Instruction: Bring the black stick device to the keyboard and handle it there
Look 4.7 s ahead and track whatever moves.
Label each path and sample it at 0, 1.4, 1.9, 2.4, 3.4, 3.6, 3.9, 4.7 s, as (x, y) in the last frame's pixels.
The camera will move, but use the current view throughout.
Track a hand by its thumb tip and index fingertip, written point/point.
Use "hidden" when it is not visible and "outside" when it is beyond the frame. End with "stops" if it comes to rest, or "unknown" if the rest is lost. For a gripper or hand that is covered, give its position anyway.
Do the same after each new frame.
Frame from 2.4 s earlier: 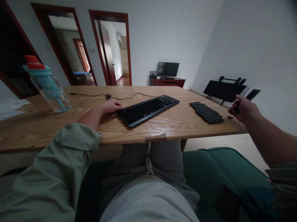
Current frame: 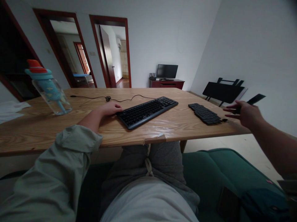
black stick device: (248, 104) hidden (230, 116) (228, 116) (133, 87) (128, 92) (138, 90) (135, 98)
left hand: (124, 112)/(121, 114) (124, 111)/(121, 114) (125, 112)/(121, 114) (124, 111)/(121, 114) (123, 113)/(120, 114) (121, 113)/(119, 114) (126, 108)/(125, 109) (124, 112)/(124, 112)

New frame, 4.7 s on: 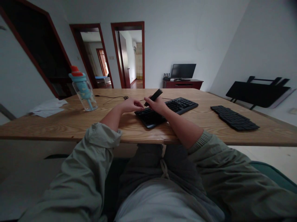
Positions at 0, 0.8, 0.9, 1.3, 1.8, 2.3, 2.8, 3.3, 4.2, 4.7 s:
left hand: (143, 111)/(142, 111) (137, 109)/(136, 110) (134, 108)/(132, 108) (138, 113)/(139, 111) (135, 111)/(134, 111) (133, 112)/(134, 111) (135, 111)/(136, 110) (141, 112)/(141, 111) stops
right hand: (143, 98)/(148, 104) (145, 99)/(148, 104) (145, 99)/(148, 104) (146, 97)/(149, 102) (146, 97)/(149, 103) (144, 100)/(147, 105) (144, 101)/(147, 105) (143, 102)/(148, 106) (142, 102)/(145, 101) (142, 103)/(143, 100)

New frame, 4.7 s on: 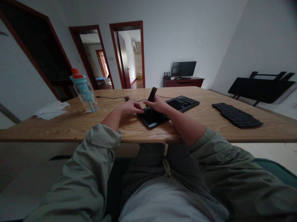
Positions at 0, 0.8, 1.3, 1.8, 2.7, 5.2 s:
right hand: (143, 102)/(144, 100) (144, 102)/(148, 103) (144, 102)/(147, 103) (141, 104)/(143, 105) (140, 96)/(142, 101) unknown

